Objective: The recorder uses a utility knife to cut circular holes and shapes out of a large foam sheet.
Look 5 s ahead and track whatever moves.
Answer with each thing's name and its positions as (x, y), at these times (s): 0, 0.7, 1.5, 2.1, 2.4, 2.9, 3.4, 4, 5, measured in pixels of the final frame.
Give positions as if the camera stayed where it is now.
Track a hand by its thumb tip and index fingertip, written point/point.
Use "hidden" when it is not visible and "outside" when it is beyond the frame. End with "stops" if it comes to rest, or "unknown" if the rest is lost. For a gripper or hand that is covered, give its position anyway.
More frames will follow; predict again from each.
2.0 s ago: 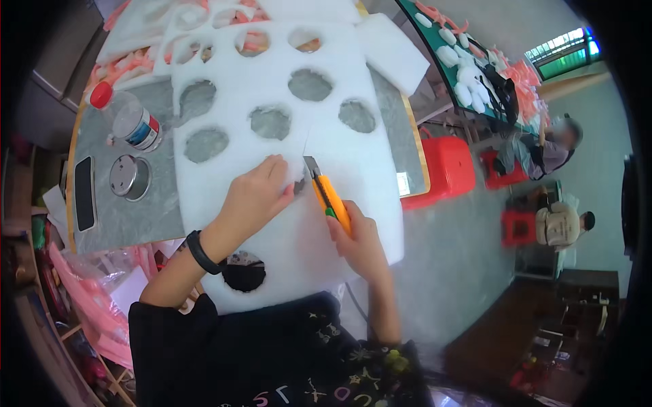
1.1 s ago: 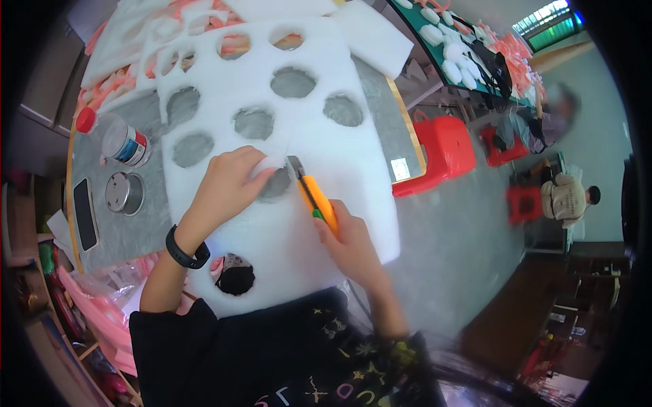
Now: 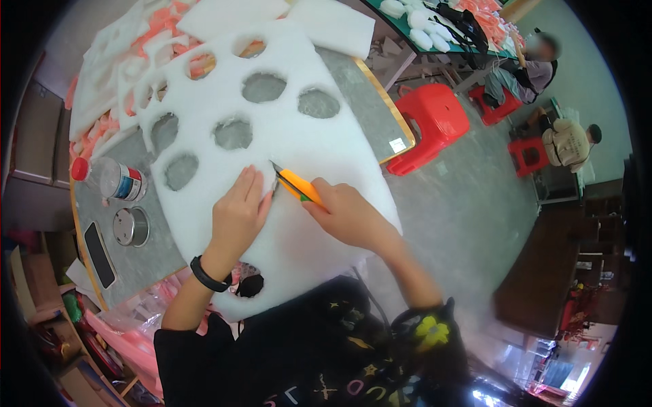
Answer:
yellow utility knife: (296, 184) (300, 177) (295, 160) (293, 159) (297, 165) (300, 178) (299, 185) stops
white foam disc: (261, 181) (266, 181) (271, 186) (272, 185) (268, 188) (260, 188) (258, 183) (253, 186) (249, 176)
left hand: (264, 193)/(259, 173) (266, 194)/(267, 176) (275, 199)/(272, 182) (274, 198)/(271, 183) (273, 198)/(268, 184) (266, 190)/(260, 176) (263, 187)/(257, 174) (259, 197)/(255, 168) (250, 188)/(240, 175)
right hand: (307, 204)/(320, 196) (316, 196)/(327, 184) (320, 171)/(322, 155) (316, 166)/(319, 154) (316, 180)/(322, 166) (315, 192)/(331, 187) (309, 206)/(320, 195) (304, 217)/(314, 206) (304, 211)/(312, 200)

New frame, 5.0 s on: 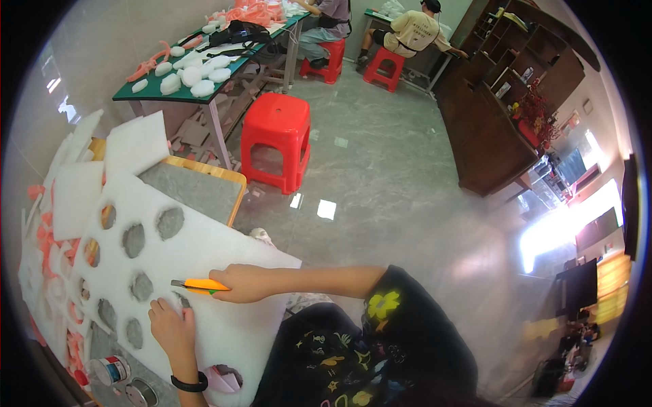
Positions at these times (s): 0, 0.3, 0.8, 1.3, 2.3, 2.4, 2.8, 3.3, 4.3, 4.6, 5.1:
yellow utility knife: (203, 285) (202, 285) (203, 285) (201, 288) (210, 284) (209, 284) (211, 285) (210, 284) (212, 285) (214, 283) (215, 280)
white foam disc: (172, 305) (173, 305) (174, 305) (169, 312) (159, 320) (159, 320) (158, 326) (160, 324) (176, 319) (175, 313) (161, 309)
left hand: (180, 312)/(167, 309) (182, 311)/(165, 307) (183, 315)/(164, 304) (176, 318)/(159, 307) (162, 322)/(157, 316) (162, 325)/(155, 316) (162, 332)/(144, 314) (170, 333)/(151, 312) (189, 327)/(171, 302) (182, 315)/(167, 298) (170, 310)/(159, 299)
right hand: (216, 299)/(218, 285) (215, 299)/(218, 285) (217, 299)/(219, 285) (215, 300)/(216, 287) (225, 296)/(231, 287) stops

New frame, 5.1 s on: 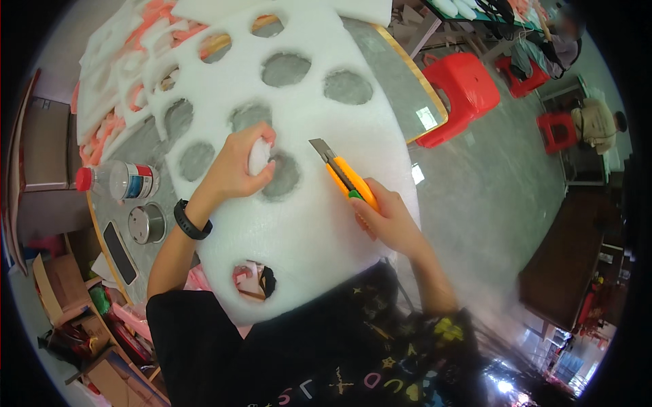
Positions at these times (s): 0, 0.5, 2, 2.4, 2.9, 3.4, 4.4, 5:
yellow utility knife: (346, 177) (343, 207) (313, 209) (316, 211) (336, 230) (420, 198) (391, 201) (410, 206)
large white foam sheet with holes: (287, 139) (287, 139) (287, 139) (287, 139) (287, 139) (319, 107) (302, 162) (317, 169)
white foam disc: (259, 158) (267, 169) (278, 161) (282, 161) (282, 158) (331, 112) (333, 131) (348, 131)
left hand: (269, 167)/(267, 146) (270, 186)/(281, 156) (286, 165)/(284, 141) (290, 169)/(290, 148) (285, 172)/(283, 144) (348, 123)/(329, 88) (342, 142)/(332, 125) (363, 147)/(342, 132)
right hand: (352, 202)/(352, 199) (361, 234)/(357, 209) (344, 229)/(334, 206) (340, 232)/(342, 214) (349, 253)/(357, 234) (415, 232)/(431, 208) (401, 229)/(410, 209) (417, 230)/(425, 205)

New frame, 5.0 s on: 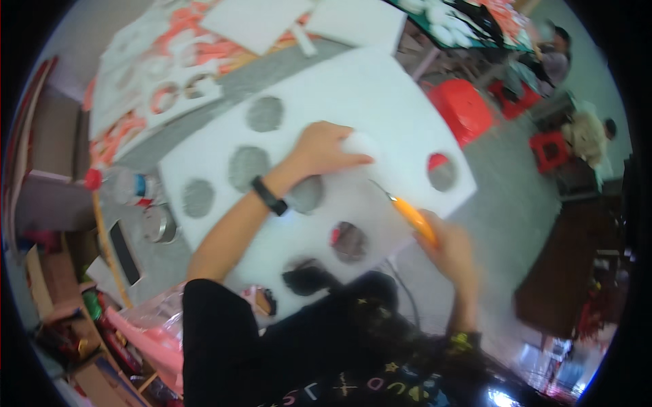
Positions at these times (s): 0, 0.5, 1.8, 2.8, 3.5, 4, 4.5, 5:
yellow utility knife: (410, 215) (411, 218) (418, 215) (397, 194) (397, 192) (398, 187) (401, 183) (395, 180)
left hand: (368, 162)/(348, 149) (362, 158)/(346, 145) (350, 153)/(341, 146) (357, 148)/(338, 143) (356, 150)/(338, 143) (350, 148)/(337, 142) stops
right hand: (416, 236)/(423, 214) (415, 232)/(412, 234) (425, 238)/(429, 219) (417, 213)/(413, 190) (422, 209)/(415, 188) (426, 203)/(419, 183) (425, 193)/(421, 180) (423, 187)/(411, 169)

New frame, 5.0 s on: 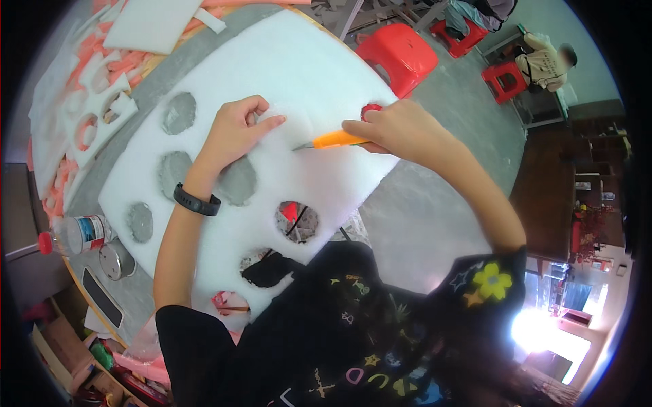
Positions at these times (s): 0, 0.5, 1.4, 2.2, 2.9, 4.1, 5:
yellow utility knife: (337, 139) (332, 138) (326, 148) (337, 167) (317, 157) (310, 161) (304, 159)
right hand: (371, 140)/(352, 122) (364, 142)/(355, 127) (356, 156)/(352, 141) (362, 185)/(361, 160) (351, 170)/(344, 154) (350, 178)/(344, 156) (340, 182)/(334, 156)

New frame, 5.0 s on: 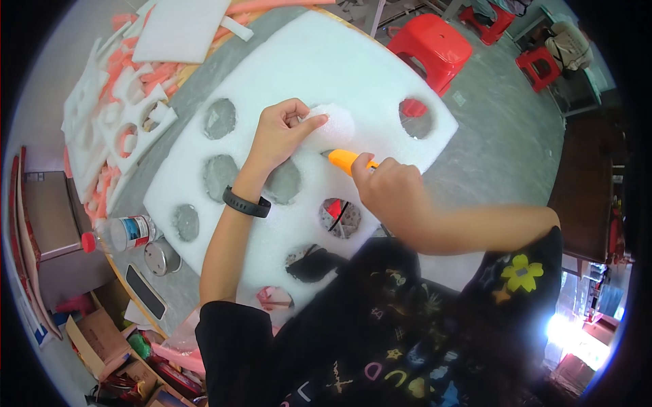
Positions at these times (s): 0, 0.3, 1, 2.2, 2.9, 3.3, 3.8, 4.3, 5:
yellow utility knife: (347, 161) (349, 160) (349, 156) (367, 154) (367, 153) (369, 171) (365, 177) (389, 158) (388, 155)
left hand: (322, 119)/(307, 124) (318, 116)/(306, 122) (318, 114)/(307, 122) (325, 126)/(310, 113) (334, 128)/(321, 117) (333, 132)/(321, 120) (331, 130)/(319, 118) stops
right hand: (384, 182)/(376, 157) (379, 178)/(373, 156) (392, 175)/(376, 150) (414, 165)/(409, 153) (402, 163)/(393, 145) (378, 194)/(386, 175) (368, 198)/(379, 183) (427, 172)/(417, 151) (430, 162)/(415, 142)

